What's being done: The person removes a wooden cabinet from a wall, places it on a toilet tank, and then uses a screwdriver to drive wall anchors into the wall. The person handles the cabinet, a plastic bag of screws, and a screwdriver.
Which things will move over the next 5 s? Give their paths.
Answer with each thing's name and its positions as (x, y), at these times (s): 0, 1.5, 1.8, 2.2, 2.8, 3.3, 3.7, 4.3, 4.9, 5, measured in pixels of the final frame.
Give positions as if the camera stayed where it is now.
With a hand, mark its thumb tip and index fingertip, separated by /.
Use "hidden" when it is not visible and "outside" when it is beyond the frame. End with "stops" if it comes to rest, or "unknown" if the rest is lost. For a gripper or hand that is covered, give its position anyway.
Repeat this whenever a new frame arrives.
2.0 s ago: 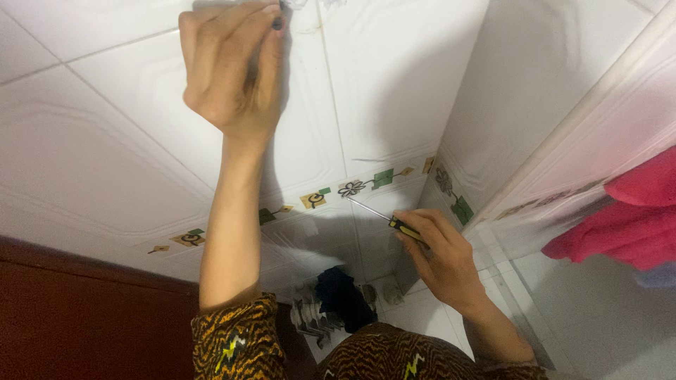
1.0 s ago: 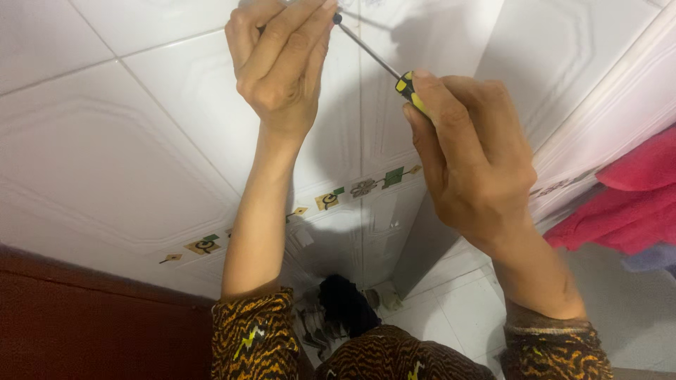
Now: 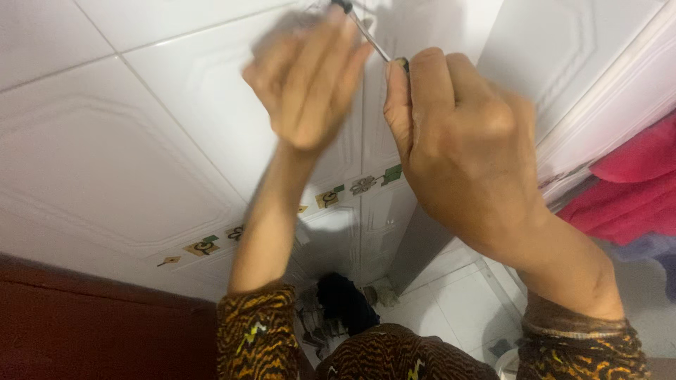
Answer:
yellow and black screwdriver: (397, 65) (405, 65) (397, 72) (399, 66) (396, 63) (392, 58) (384, 63) (378, 53) (394, 49) (392, 56)
left hand: (365, 47)/(345, 33) (372, 47)/(400, 53) (376, 61)/(390, 59) (323, 18)/(326, 0) outside outside/(328, 0) (339, 6)/outside (337, 4)/outside (356, 6)/outside (348, 2)/outside
right hand: (384, 68)/(420, 92) (415, 98)/(452, 74) (445, 78)/(462, 86) (405, 103)/(444, 121) (415, 80)/(449, 84) (393, 98)/(440, 111) (441, 89)/(439, 64) (427, 88)/(448, 86) (385, 74)/(444, 93) (383, 75)/(441, 70)

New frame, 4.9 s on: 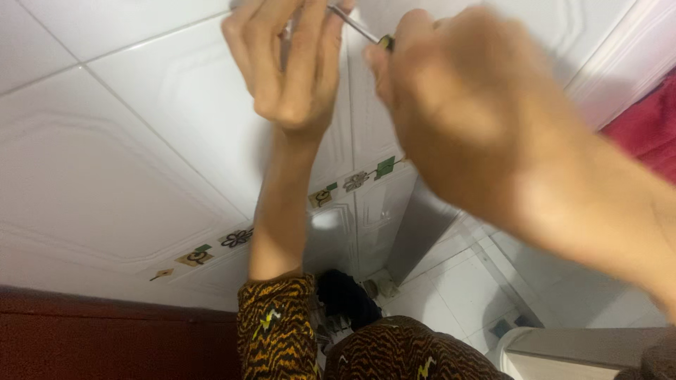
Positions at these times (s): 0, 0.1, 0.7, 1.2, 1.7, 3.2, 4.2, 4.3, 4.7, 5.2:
yellow and black screwdriver: (382, 43) (380, 51) (374, 37) (375, 39) (361, 52) (368, 58) (368, 36) (368, 33) (375, 40) (353, 25)
small black screw: (330, 5) (330, 8) (327, 4) (325, 1) outside hidden hidden hidden (319, 3) (319, 0)
left hand: outside outside outside outside (348, 2)/outside (357, 25)/(355, 17) (276, 25)/(269, 9) (296, 22)/(285, 3) (294, 20)/outside (287, 36)/outside
right hand: (374, 70)/(437, 86) (372, 72)/(433, 63) (454, 69)/(452, 59) (436, 76)/(428, 39) (425, 61)/(424, 63) (450, 75)/(478, 111) (441, 48)/(458, 51) (432, 45)/(449, 57) (435, 61)/(446, 66) (426, 61)/(452, 57)

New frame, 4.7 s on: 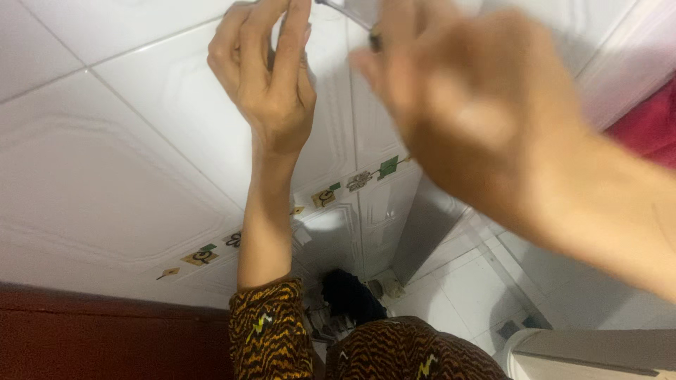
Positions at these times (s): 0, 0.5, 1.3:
yellow and black screwdriver: (374, 37) (353, 23) (474, 83)
left hand: (295, 18)/outside (288, 35)/outside (322, 11)/outside
right hand: (435, 57)/(446, 62) (427, 58)/(453, 53) (471, 119)/(519, 111)

